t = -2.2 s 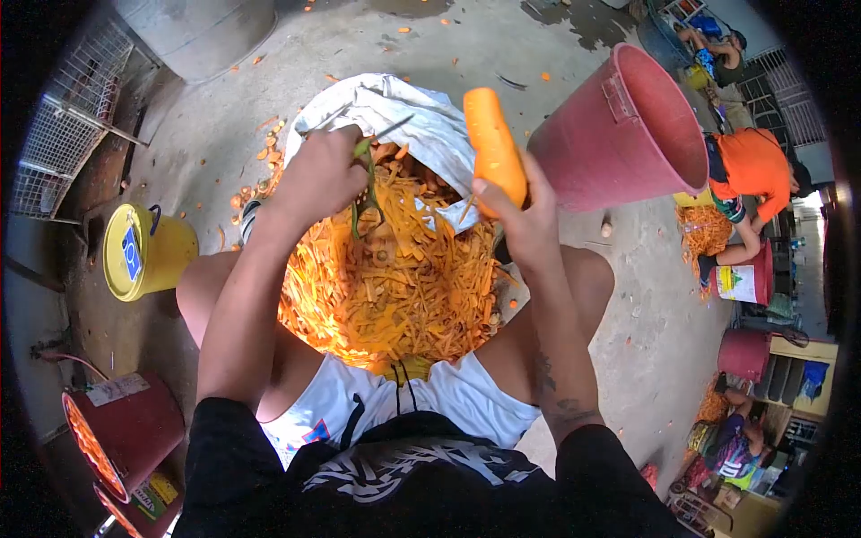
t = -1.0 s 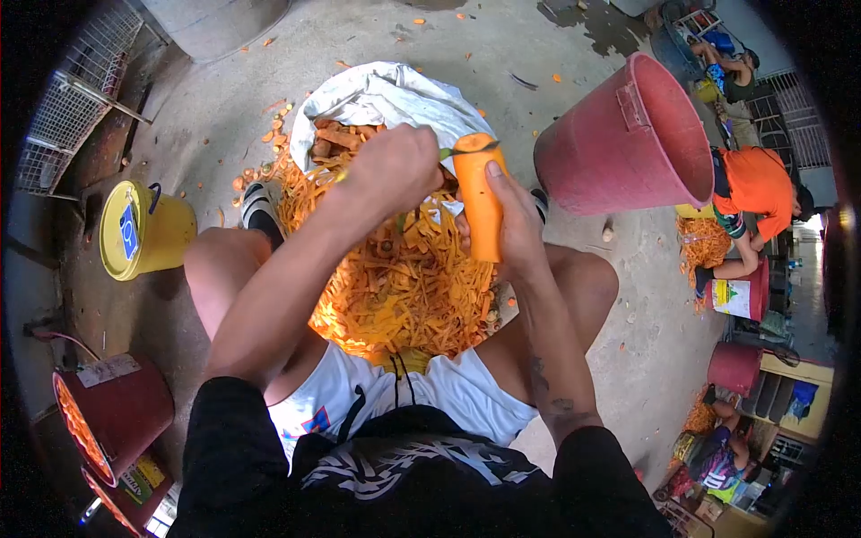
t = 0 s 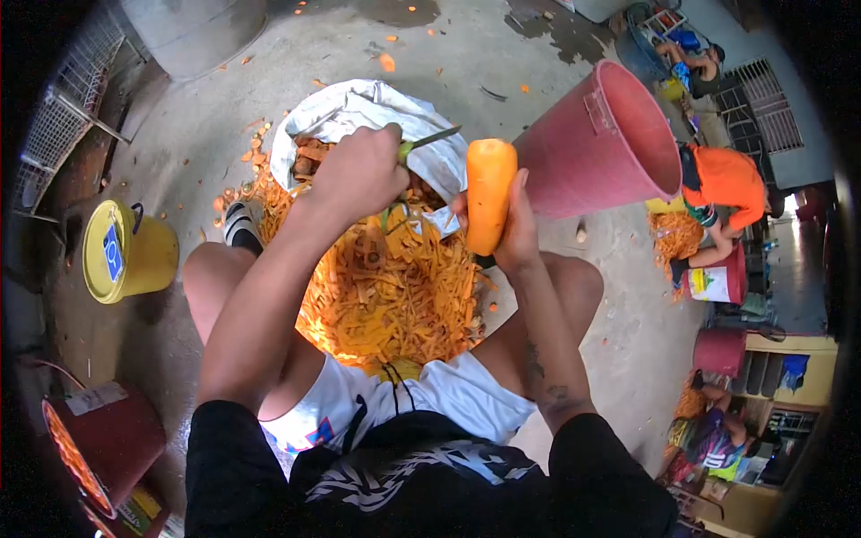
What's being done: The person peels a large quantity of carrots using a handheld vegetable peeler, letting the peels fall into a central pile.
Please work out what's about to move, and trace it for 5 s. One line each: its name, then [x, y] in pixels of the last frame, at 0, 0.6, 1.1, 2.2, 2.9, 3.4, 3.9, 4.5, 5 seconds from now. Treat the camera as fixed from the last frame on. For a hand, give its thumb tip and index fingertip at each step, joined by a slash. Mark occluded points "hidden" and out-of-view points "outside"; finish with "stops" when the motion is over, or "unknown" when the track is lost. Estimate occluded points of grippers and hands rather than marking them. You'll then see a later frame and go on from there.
green-handled knife: [418, 144] [451, 178] [324, 75] [261, 66] [401, 184] [372, 78] [359, 71] [379, 78] [438, 106]
green perforated vegetable peeler: [391, 215] [402, 245] [327, 131] [259, 112] [357, 240] [405, 140] [415, 111] [428, 125] [477, 176]
large thick carrot: [490, 195] [485, 199] [622, 150] hidden hidden hidden hidden hidden hidden
short carrot piece: hidden hidden hidden [325, 149] [492, 220] [502, 185] [483, 188] [486, 197] [490, 204]
left hand: [396, 166]/[393, 155] [420, 190]/[414, 175] [315, 94]/[320, 81] [236, 100]/[243, 85] [375, 201]/[375, 189] [395, 115]/[390, 111] [405, 91]/[401, 97] [429, 95]/[418, 100] [463, 131]/[458, 128]
right hand: [528, 173]/[472, 169] [474, 207]/[474, 194] [656, 132]/[620, 122] [325, 150]/[328, 146] [482, 232]/[491, 200] [519, 174]/[511, 157] [507, 171]/[480, 168] [503, 179]/[475, 179] [507, 175]/[484, 174]

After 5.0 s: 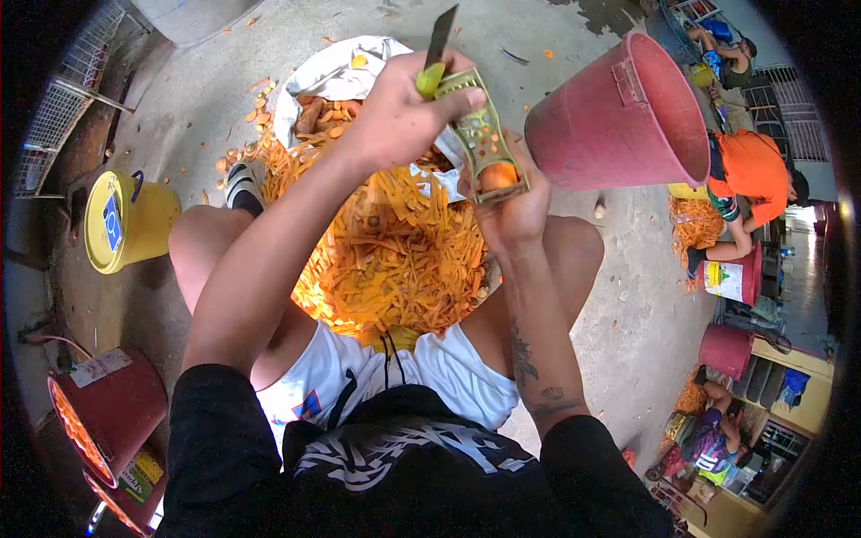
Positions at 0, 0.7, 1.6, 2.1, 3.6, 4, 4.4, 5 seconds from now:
green-handled knife: [436, 54] [399, 39] [420, 58] [378, 35] [448, 113] [447, 129] [484, 160] [367, 53]
green perforated vegetable peeler: [480, 134] [457, 108] [472, 135] [445, 90] [419, 165] [404, 197] [386, 171] [355, 126]
short carrot piece: [496, 168] [496, 170] [500, 169] [502, 168] [514, 169] [528, 164] [504, 161] [706, 116]
left hand: [465, 82]/[459, 78] [455, 78]/[443, 80] [474, 94]/[462, 94] [436, 59]/[425, 61] [420, 115]/[420, 98] [415, 144]/[407, 136] [442, 167]/[442, 148] [338, 84]/[347, 69]
right hand: [517, 136]/[490, 134] [515, 148]/[489, 142] [520, 144]/[497, 149] [517, 148]/[500, 143] [527, 156]/[504, 155] [560, 148]/[533, 146] [521, 158]/[497, 162] [728, 145]/[708, 108]

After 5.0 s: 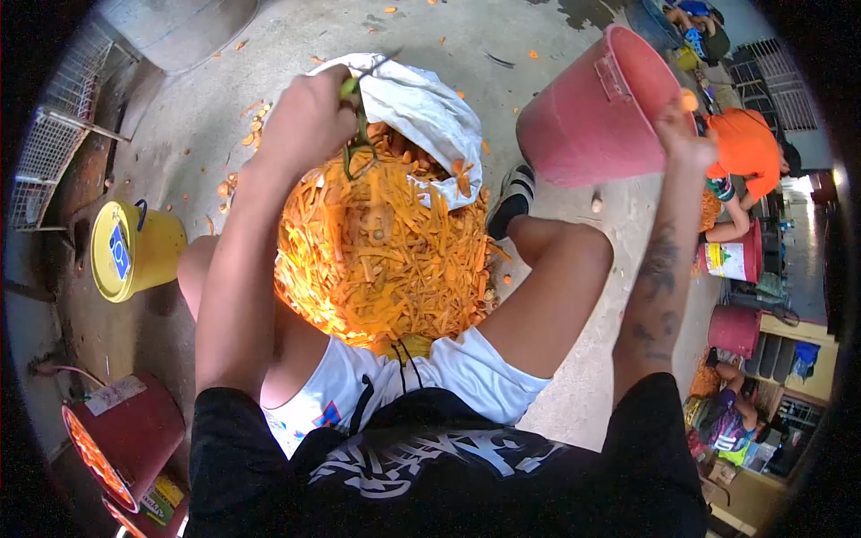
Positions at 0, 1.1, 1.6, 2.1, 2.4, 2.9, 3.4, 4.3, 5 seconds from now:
green-handled knife: [363, 75] [218, 78] [243, 59] [373, 78] [369, 118] [386, 59] [309, 42] [374, 62] [309, 51]
green perforated vegetable peeler: [358, 145] [239, 108] [256, 107] [360, 142] [358, 181] [448, 127] [385, 67] [453, 128] [384, 61]
slender carrot: hidden hidden [391, 159] [440, 105] [454, 120] [472, 152] [471, 141] [480, 160] [463, 137]
left hand: [338, 107]/[345, 92] [223, 92]/[224, 82] [237, 87]/[236, 77] [344, 111]/[346, 95] [351, 133]/[350, 124] [436, 89]/[421, 95] [365, 45]/[358, 51] [446, 88]/[434, 86] [358, 37]/[353, 45]
right hand: [712, 128]/[689, 95] [360, 194]/[369, 176] [391, 163]/[399, 161] [450, 93]/[434, 97] [461, 107]/[440, 100] [482, 117]/[462, 105] [485, 120]/[459, 112] [485, 124]/[459, 117] [478, 118]/[449, 105]

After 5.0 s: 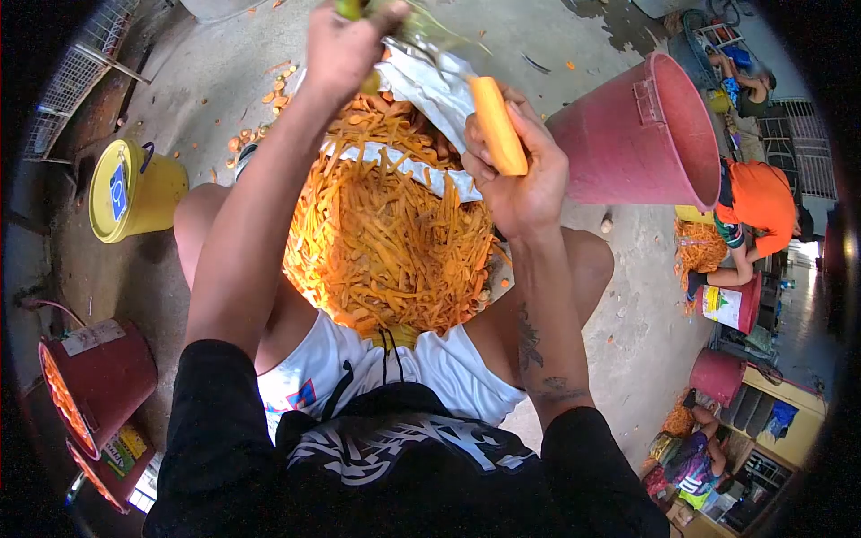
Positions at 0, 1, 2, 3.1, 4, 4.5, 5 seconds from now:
green-handled knife: [350, 8] [366, 14] [368, 19] [392, 54] [237, 4] outside [221, 16]
green perforated vegetable peeler: [428, 32] [449, 55] [449, 58] [387, 116] [244, 33] [276, 39] [229, 51]
slender carrot: [498, 126] [504, 140] [509, 147] [656, 121] hidden hidden hidden
left hand: [405, 3]/[397, 11] [425, 16]/[419, 21] [427, 23]/[420, 28] [380, 80]/[381, 69] [225, 31]/[222, 21] [255, 33]/[248, 26] [222, 43]/[216, 36]
right hand: [518, 110]/[490, 90] [529, 122]/[497, 99] [534, 122]/[496, 99] [677, 125]/[665, 103] [306, 108]/[319, 98] [364, 89]/[365, 88] [361, 99]/[372, 90]

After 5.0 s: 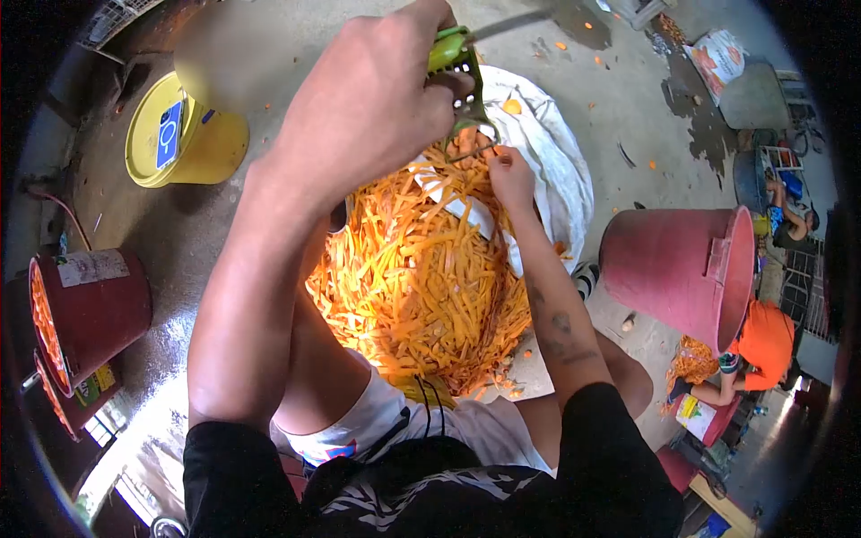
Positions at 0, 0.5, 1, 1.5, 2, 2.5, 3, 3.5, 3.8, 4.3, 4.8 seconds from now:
green-handled knife: [475, 36] [501, 46] [594, 190] [586, 254] [574, 235] [581, 208] [610, 265] [646, 222] [612, 131] [636, 198] [648, 232]
green perforated vegetable peeler: [464, 102] [482, 104] [555, 224] [518, 295] [502, 281] [520, 262] [576, 305] [638, 289] [624, 209] [642, 261] [643, 299]
long tapered carrot: [471, 143] [479, 154] [608, 272] [602, 319] [597, 327] [686, 320] [635, 299] [631, 311] [626, 328] [635, 322] [630, 330]
left hand: [460, 82]/[450, 59] [461, 77]/[449, 57] [553, 201]/[558, 174] [570, 257]/[559, 230] [545, 249]/[535, 238] [546, 224]/[542, 202] [597, 271]/[590, 247] [652, 279]/[639, 264] [640, 187]/[626, 177] [652, 251]/[637, 238] [652, 280]/[648, 268]
right hand: [488, 157]/[499, 148] [484, 151]/[470, 149] [644, 250]/[598, 226] [630, 300]/[592, 295] [622, 314]/[586, 304] [691, 341]/[695, 309] [647, 318]/[624, 308] [654, 307]/[631, 294] [651, 323]/[628, 308] [656, 318]/[630, 301] [656, 318]/[632, 302]

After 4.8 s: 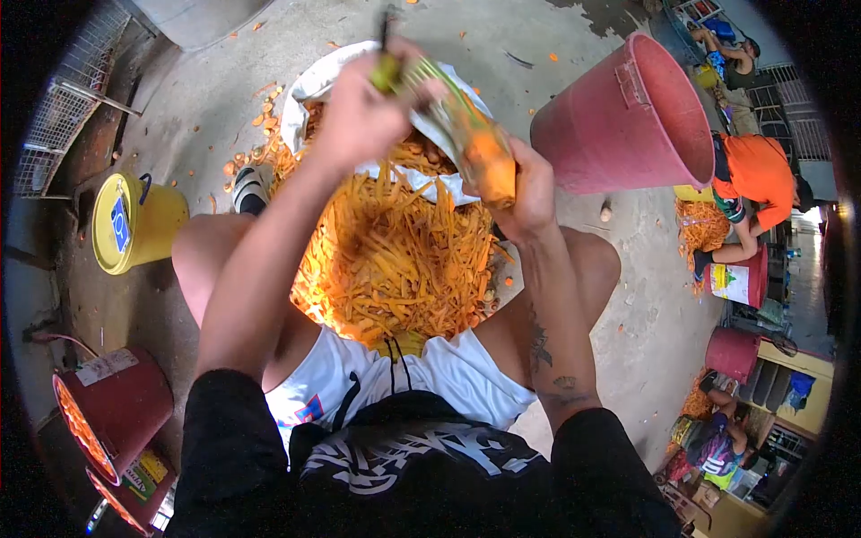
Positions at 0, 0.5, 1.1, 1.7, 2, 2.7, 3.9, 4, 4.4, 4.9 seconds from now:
green-handled knife: [385, 54] [291, 16] [393, 61] [297, 22] [332, 31] [397, 72] [369, 54] [304, 27] [307, 32] [381, 67]
green perforated vegetable peeler: [449, 110] [365, 42] [445, 103] [380, 53] [402, 71] [469, 136] [448, 112] [394, 57] [395, 56] [447, 109]
long tapered carrot: [488, 157] [487, 150] [492, 148] [484, 150] [482, 156] [496, 155] [499, 153] [490, 156] [496, 155] [505, 151]
left hand: [437, 87]/[427, 82] [354, 23]/[344, 35] [447, 92]/[429, 86] [368, 36]/[358, 43] [396, 57]/[384, 56] [459, 108]/[446, 99] [449, 90]/[429, 83] [376, 34]/[366, 39] [375, 34]/[366, 39] [450, 88]/[434, 84]
right hand: [507, 129]/[470, 130] [508, 129]/[466, 129] [507, 131]/[466, 131] [504, 135]/[463, 127] [502, 138]/[463, 134] [512, 138]/[472, 128] [519, 139]/[477, 130] [519, 140]/[471, 134] [521, 135]/[474, 135] [527, 131]/[484, 127]

